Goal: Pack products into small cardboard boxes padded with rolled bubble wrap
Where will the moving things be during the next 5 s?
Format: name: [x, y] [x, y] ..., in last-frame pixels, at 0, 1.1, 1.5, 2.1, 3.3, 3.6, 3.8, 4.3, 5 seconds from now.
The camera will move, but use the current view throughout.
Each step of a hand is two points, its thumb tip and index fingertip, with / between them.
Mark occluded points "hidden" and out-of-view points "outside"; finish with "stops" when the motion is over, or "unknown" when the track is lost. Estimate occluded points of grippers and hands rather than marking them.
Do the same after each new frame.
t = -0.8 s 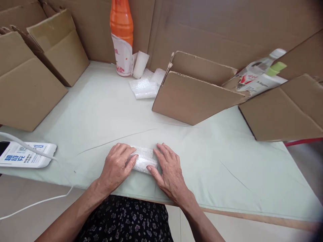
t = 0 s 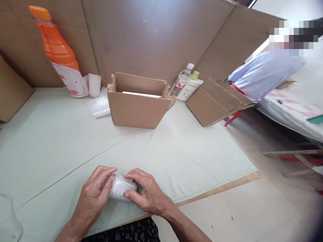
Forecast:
bubble wrap piece: [122, 188] [148, 113] [148, 137] [140, 98] [123, 110] [122, 107] [121, 104] [118, 90] [114, 113]
small cardboard box with white product: [139, 103] [139, 103] [144, 110] [137, 110] [142, 109] [142, 108] [143, 106] [143, 102] [144, 118]
left hand: [112, 175]/[118, 170] [119, 142]/[119, 133] [115, 123]/[120, 113] [114, 123]/[118, 114] [112, 119]/[117, 112] [112, 118]/[117, 111] [112, 114]/[117, 108] [116, 116]/[111, 99] [112, 138]/[106, 123]
right hand: [124, 196]/[122, 180] [164, 116]/[160, 113] [163, 137]/[155, 135] [147, 100]/[143, 95] [117, 101]/[119, 109] [116, 104]/[119, 112] [121, 100]/[117, 100] [172, 114]/[172, 108] [154, 137]/[158, 130]

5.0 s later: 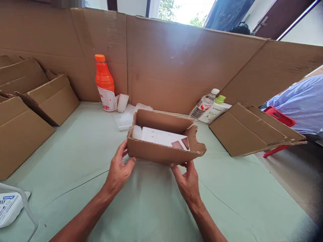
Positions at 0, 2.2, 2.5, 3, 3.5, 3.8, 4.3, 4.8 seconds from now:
bubble wrap piece: [137, 132] [107, 149] [103, 155] [90, 161] [83, 159] [83, 142] [109, 142] [130, 142]
small cardboard box with white product: [163, 140] [141, 152] [139, 154] [120, 163] [116, 162] stops
left hand: [131, 155]/[128, 139] [101, 170]/[103, 159] [98, 175]/[99, 162] [83, 180]/[84, 164] [84, 176]/[85, 161] [60, 182]/[45, 161] [71, 184]/[58, 163] [81, 177]/[68, 157]
right hand: [171, 161]/[175, 153] [153, 172]/[163, 154] [152, 178]/[159, 163] [145, 157]/[137, 148] [82, 157]/[84, 161] [62, 144]/[67, 135] unknown

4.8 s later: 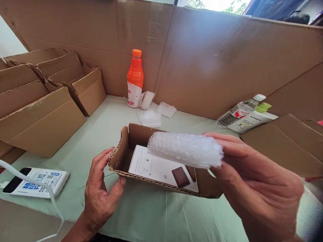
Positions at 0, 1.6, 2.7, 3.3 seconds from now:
bubble wrap piece: [185, 149] [134, 153] [103, 86] hidden
small cardboard box with white product: [161, 167] [163, 161] [103, 88] [113, 95]
left hand: [123, 173]/[112, 151] [122, 171]/[123, 158] [112, 121]/[108, 116] [121, 128]/[121, 126]

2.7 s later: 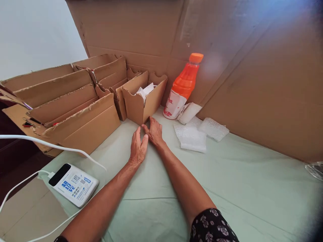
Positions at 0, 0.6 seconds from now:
small cardboard box with white product: [144, 97] [154, 106]
left hand: [146, 134]/[142, 126] [154, 145]/[153, 140]
right hand: [143, 123]/[148, 116] [156, 172]/[157, 160]

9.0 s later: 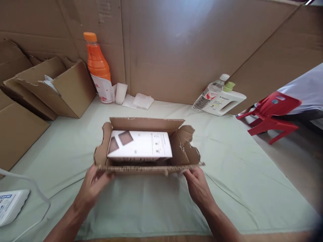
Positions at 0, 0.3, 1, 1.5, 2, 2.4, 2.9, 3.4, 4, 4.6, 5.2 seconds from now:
small cardboard box with white product: [147, 148] [146, 120] [142, 119] stops
bubble wrap piece: hidden [175, 134] [140, 180] [134, 179] [146, 224] [130, 200] [128, 191] [128, 189] [124, 194] [127, 202] [126, 207]
left hand: [112, 169]/[112, 153] [124, 134]/[122, 124] [118, 170]/[120, 156] [120, 175]/[116, 157] outside [115, 210]/[119, 211] [118, 195]/[116, 173] [117, 197]/[114, 174] [115, 220]/[123, 201] [116, 214]/[120, 200] [116, 225]/[121, 215]
right hand: [178, 160]/[171, 155] [171, 133]/[168, 132] [156, 180]/[154, 170] [153, 170]/[151, 161] [150, 165]/[149, 163] [157, 197]/[142, 183] [138, 200]/[141, 179] [139, 197]/[140, 179] [137, 206]/[135, 192] [141, 213]/[141, 195] [136, 218]/[131, 212]

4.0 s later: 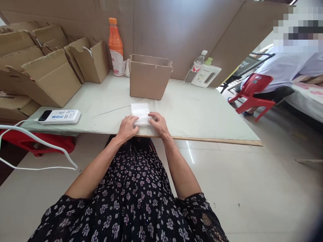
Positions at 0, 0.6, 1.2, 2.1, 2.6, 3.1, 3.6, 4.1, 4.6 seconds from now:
bubble wrap piece: [141, 114] [143, 118] [143, 119] [143, 120] [143, 121] [146, 122] [150, 128] [155, 126] [156, 129]
left hand: [136, 127]/[140, 120] [137, 122]/[138, 119] [138, 127]/[140, 124] [137, 117]/[134, 112] [142, 124]/[136, 113] [147, 124]/[143, 114] [150, 127]/[145, 114] [154, 132]/[155, 125] [154, 132]/[155, 130]
right hand: [149, 119]/[147, 116] [151, 121]/[151, 117] [148, 125]/[146, 123] [150, 123]/[147, 119] [149, 125]/[148, 124] [150, 127]/[150, 123] [151, 126]/[148, 123] [156, 124]/[154, 120] [162, 123]/[157, 117]

